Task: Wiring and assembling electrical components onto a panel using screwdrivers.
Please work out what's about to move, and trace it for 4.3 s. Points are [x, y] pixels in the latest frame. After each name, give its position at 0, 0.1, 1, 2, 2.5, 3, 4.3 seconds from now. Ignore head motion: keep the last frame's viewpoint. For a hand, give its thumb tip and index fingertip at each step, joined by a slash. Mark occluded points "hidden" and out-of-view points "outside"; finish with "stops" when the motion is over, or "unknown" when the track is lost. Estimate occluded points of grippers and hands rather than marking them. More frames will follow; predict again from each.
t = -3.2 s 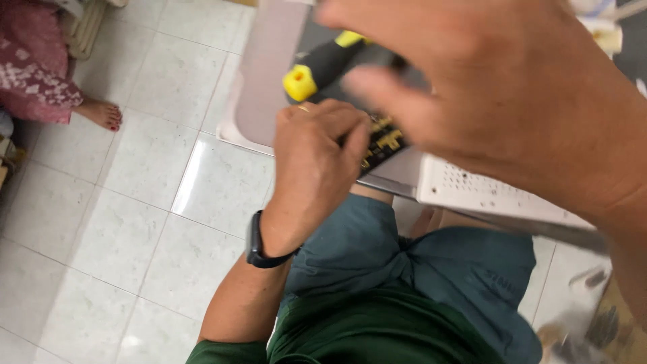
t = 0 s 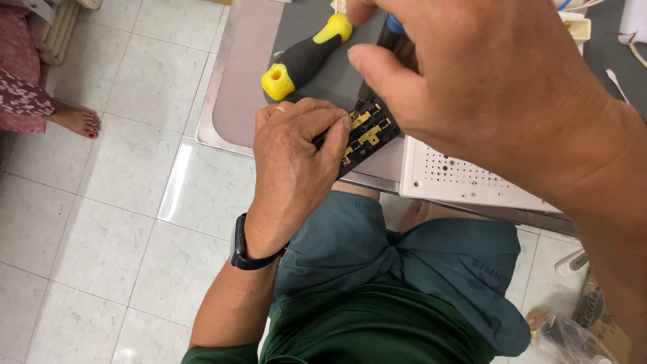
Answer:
black socket base with brass contacts and yellow wire: [360, 135] [361, 135] [349, 126] [361, 108] [361, 108] [361, 108] [369, 108]
slim black screwdriver with blue cap: hidden hidden [574, 143] [490, 227] [456, 261] [547, 308] [500, 131]
short white wire: hidden hidden hidden outside outside hidden [438, 80]
left hand: [340, 118]/[349, 131] [339, 119]/[349, 133] [348, 164]/[323, 113] outside outside outside [390, 115]/[382, 114]

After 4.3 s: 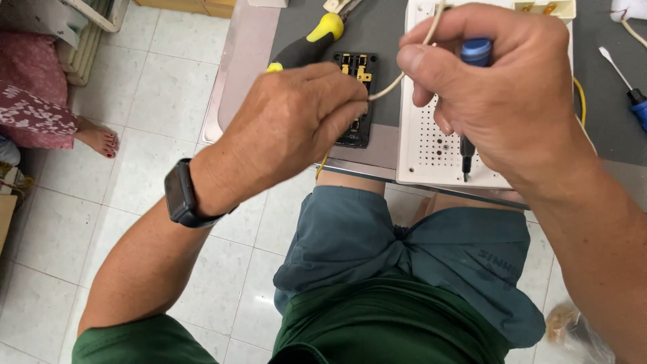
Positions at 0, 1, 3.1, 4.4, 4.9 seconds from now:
black socket base with brass contacts and yellow wire: [356, 101] [356, 105] [351, 111] [349, 110] [345, 111]
slim black screwdriver with blue cap: [471, 111] [422, 72] [413, 45] hidden hidden
short white wire: [409, 67] [396, 61] [276, 96] stops
left hand: [365, 102]/[359, 102] [333, 99]/[325, 124] [362, 83]/[359, 97] [354, 72]/[351, 62] [355, 79]/[348, 65]
right hand: [404, 47]/[406, 50] [394, 73]/[405, 83] outside/[423, 11] unknown

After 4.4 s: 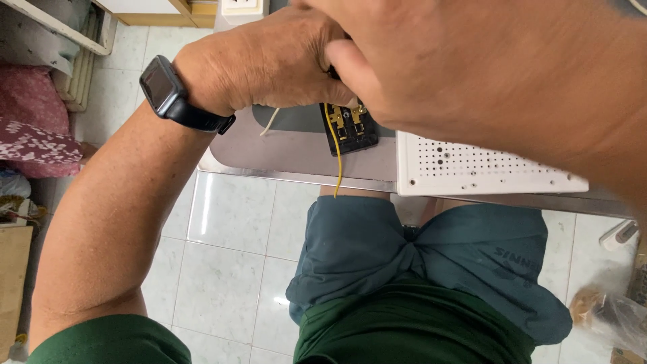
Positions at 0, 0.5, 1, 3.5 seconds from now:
left hand: [349, 85]/[345, 76] [351, 91]/[343, 78] [339, 80]/[326, 77] [321, 78]/[313, 83]

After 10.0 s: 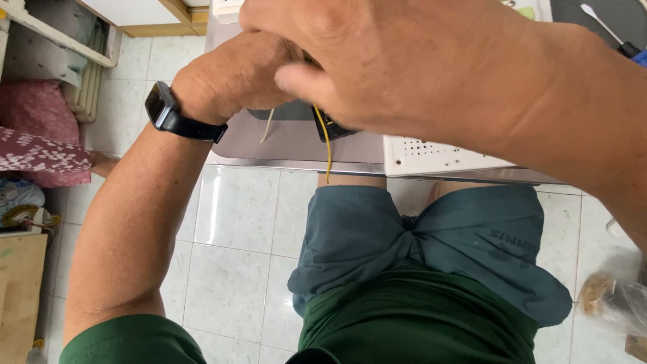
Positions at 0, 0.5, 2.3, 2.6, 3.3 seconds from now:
black socket base with brass contacts and yellow wire: [332, 117] [326, 111] [333, 104] stops
left hand: [295, 64]/[284, 74] [308, 68]/[294, 78] [324, 61]/[298, 63] [344, 75]/[339, 64] [341, 71]/[310, 73]

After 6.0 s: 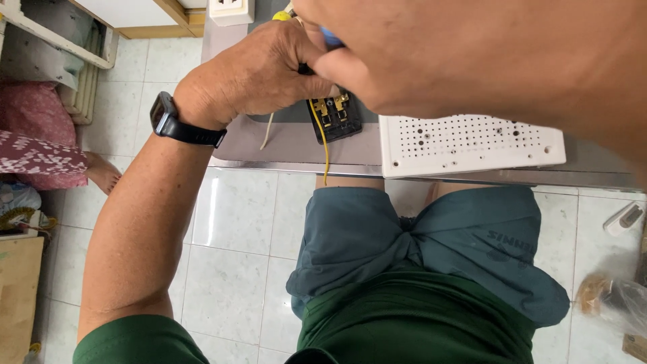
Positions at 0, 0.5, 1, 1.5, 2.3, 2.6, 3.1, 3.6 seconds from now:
black socket base with brass contacts and yellow wire: [332, 105] [332, 106] [332, 101] [325, 95] [323, 81] [358, 207] [482, 327] [485, 314]
slim black screwdriver with blue cap: [331, 42] [325, 40] [353, 34] [525, 283] [459, 266] [458, 275] [526, 307] [542, 319]
short white wire: [272, 116] [273, 116] [274, 113] [291, 88] hidden hidden outside outside
left hand: [341, 88]/[327, 98] [344, 88]/[350, 92] [337, 87]/[348, 72] [294, 146]/[273, 108] [330, 102]/[296, 51] [369, 220]/[316, 155] outside/[397, 282] outside/[401, 360]
right hand: [330, 47]/[357, 50] [317, 45]/[347, 43] [329, 49]/[412, 51] [519, 257]/[516, 261] [438, 262]/[428, 268] [440, 278]/[416, 264] [496, 303]/[477, 297] [513, 313]/[486, 296]

